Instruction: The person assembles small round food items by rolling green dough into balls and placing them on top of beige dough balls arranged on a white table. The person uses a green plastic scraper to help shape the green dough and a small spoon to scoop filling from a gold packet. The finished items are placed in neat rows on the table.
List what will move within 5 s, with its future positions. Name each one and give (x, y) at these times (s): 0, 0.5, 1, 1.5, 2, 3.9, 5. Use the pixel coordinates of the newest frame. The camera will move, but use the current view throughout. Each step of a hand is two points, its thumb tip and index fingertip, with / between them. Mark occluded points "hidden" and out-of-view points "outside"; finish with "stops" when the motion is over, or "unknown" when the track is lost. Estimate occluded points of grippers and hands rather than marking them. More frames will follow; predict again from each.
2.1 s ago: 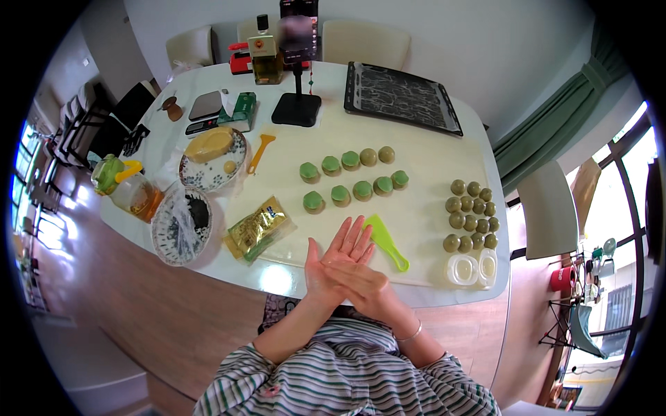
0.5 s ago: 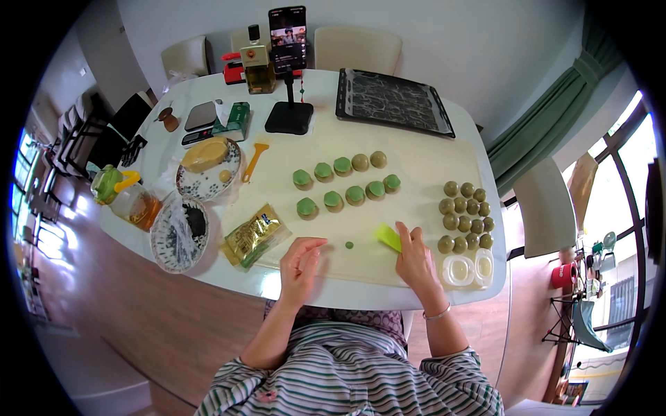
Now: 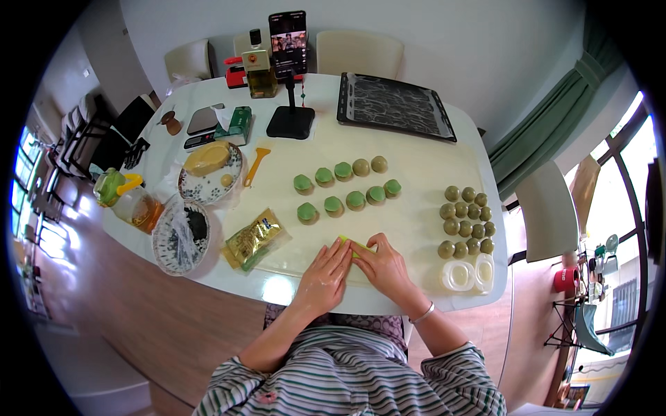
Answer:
lime green plastic scraper: (355, 249) (354, 250) (354, 249) (361, 252) (365, 251) (375, 265) hidden
small piece of green dough: hidden hidden hidden hidden (357, 235) (325, 270) (349, 283)
left hand: (342, 274)/(349, 249) (349, 278)/(351, 251) (343, 281)/(351, 251) (305, 263)/(301, 238) (276, 234)/(304, 210) (289, 221)/(351, 193) (351, 235)/(378, 221)
right hand: (357, 261)/(353, 242) (364, 266)/(356, 251) (369, 268)/(359, 252) (384, 259)/(373, 246) (378, 243)/(362, 248) (380, 263)/(377, 252) (369, 287)/(349, 271)

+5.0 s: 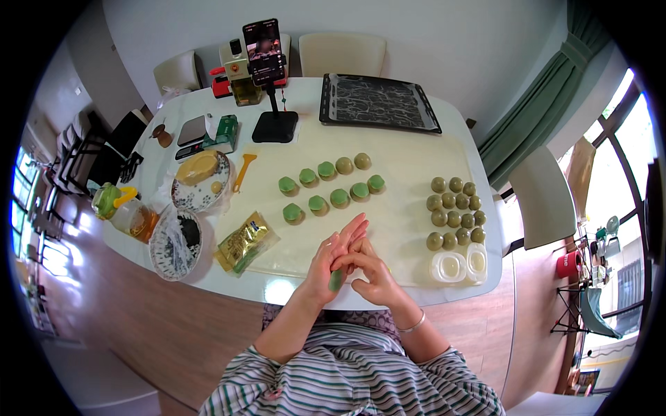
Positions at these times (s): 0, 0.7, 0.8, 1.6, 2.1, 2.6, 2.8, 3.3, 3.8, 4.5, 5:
small piece of green dough: (336, 279) (335, 288) (336, 288) (339, 289) (340, 291) (343, 296) (351, 302) (373, 164) (344, 165) stops
left hand: (332, 231)/(361, 217) (325, 233)/(367, 219) (327, 233)/(369, 221) (333, 228)/(378, 225) (337, 225)/(383, 227) (331, 222)/(387, 225) (330, 220)/(382, 222) (369, 148)/(368, 153) (345, 155)/(344, 156) (345, 156)/(345, 157) (342, 160)/(342, 160)
right hand: (357, 283)/(335, 267) (342, 290)/(344, 278) (342, 291)/(344, 279) (346, 290)/(345, 279) (349, 294)/(347, 285) (351, 300)/(352, 295) (359, 297)/(359, 291) (374, 159)/(374, 159) (347, 157)/(349, 158) (352, 161)/(351, 161) (349, 165)/(354, 163)

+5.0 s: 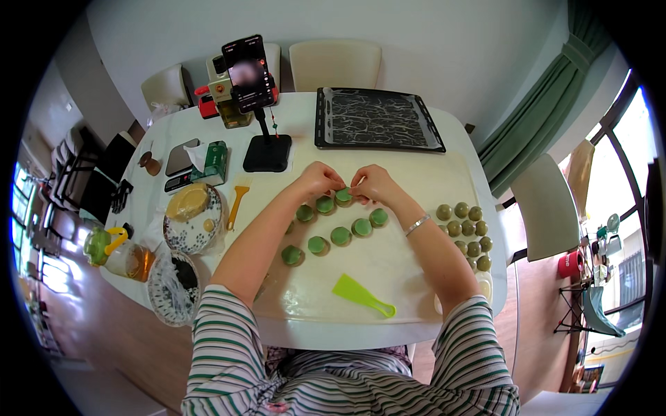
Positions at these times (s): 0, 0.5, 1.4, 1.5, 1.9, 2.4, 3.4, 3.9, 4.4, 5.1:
small piece of green dough: hidden hidden hidden hidden hidden hidden (285, 297) hidden hidden (288, 283)
gold foil packet: hidden hidden (256, 279) (249, 287) (245, 322) (253, 315) (252, 304) (257, 305) (260, 302) (239, 288)
left hand: (342, 186)/(342, 186) (343, 182)/(342, 186) (265, 298)/(238, 259) (267, 300)/(237, 261) (276, 319)/(227, 294) (278, 307)/(246, 284) (271, 306)/(225, 268) (288, 305)/(237, 270) (286, 302)/(239, 270) (256, 285)/(237, 252)
right hand: (350, 193)/(355, 190) (353, 189)/(355, 184) (292, 293)/(286, 283) (291, 290)/(282, 281) (261, 337)/(254, 328) (265, 314)/(265, 307) (292, 295)/(281, 289) (266, 303)/(263, 302) (266, 294)/(264, 295) (294, 281)/(280, 274)

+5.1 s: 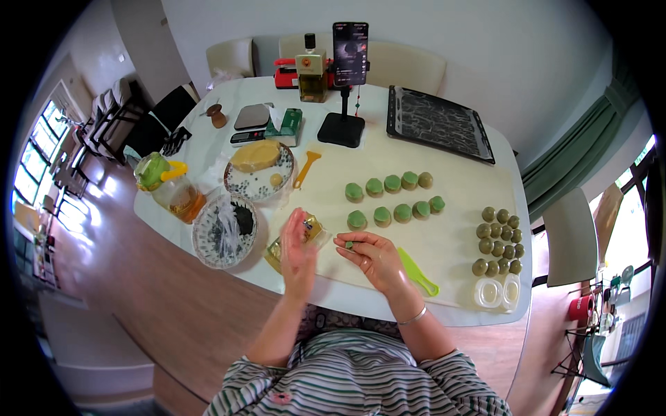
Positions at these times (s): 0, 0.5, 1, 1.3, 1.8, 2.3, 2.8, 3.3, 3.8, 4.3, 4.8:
small piece of green dough: (349, 244) (343, 273) (341, 270) (340, 268) (337, 265) (341, 272) (344, 279) hidden hidden hidden (362, 278)
left hand: (322, 239)/(304, 207) (317, 237)/(348, 215) (306, 238)/(340, 214) (309, 237)/(338, 214) (308, 238)/(336, 214) (302, 242)/(329, 216) (294, 241)/(331, 214) unknown
right hand: (355, 244)/(343, 235) (358, 291)/(351, 243) (331, 326)/(334, 267) (352, 323)/(336, 270) (333, 338)/(333, 284) (331, 343)/(331, 275) (379, 319)/(347, 271) (345, 345)/(332, 295) (353, 339)/(345, 287) (362, 338)/(349, 291) (399, 273)/(391, 269)

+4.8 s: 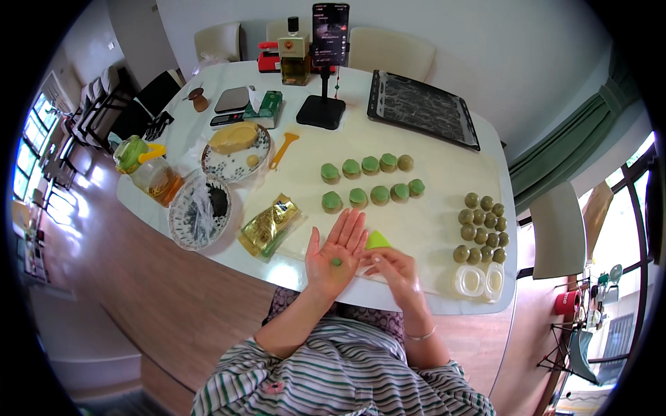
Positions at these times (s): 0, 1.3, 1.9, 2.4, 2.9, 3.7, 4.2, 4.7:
lime green plastic scraper: (381, 245) (352, 281) (347, 278) (352, 267) (354, 279) (338, 287) (354, 284) (350, 280)
small piece of green dough: (336, 261) (321, 249) (323, 249) (323, 251) (328, 255) stops
left hand: (313, 226)/(347, 210) (283, 222)/(319, 195) (274, 230)/(316, 193) (280, 224)/(326, 195) (288, 223)/(333, 196) (278, 233)/(323, 195) (280, 225)/(326, 194) (273, 234)/(318, 194)
right hand: (374, 257)/(367, 253) (356, 292)/(358, 263) (346, 291)/(355, 271) (353, 285)/(358, 261) (362, 299)/(361, 273) (345, 306)/(347, 281) (360, 303)/(366, 279) (353, 295)/(361, 273)

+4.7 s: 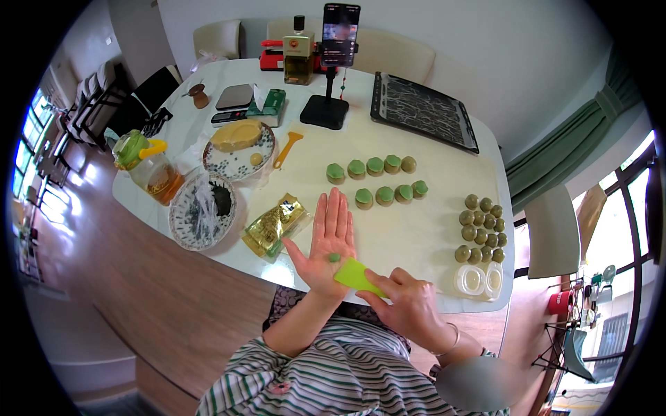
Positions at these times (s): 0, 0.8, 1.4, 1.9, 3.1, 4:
lime green plastic scraper: (361, 280) (342, 272) (404, 249) (408, 269) stops
small piece of green dough: (334, 257) (324, 248) (331, 249) hidden hidden (347, 269)
left hand: (280, 234)/(326, 194) (292, 228)/(324, 195) (326, 223)/(337, 199) (307, 225)/(340, 201) (309, 233)/(355, 211) (309, 230)/(359, 210)
right hand: (362, 294)/(369, 272) (365, 293)/(354, 263) (404, 266)/(411, 246) (329, 336)/(331, 266) (348, 321)/(349, 250) (398, 300)/(361, 253)

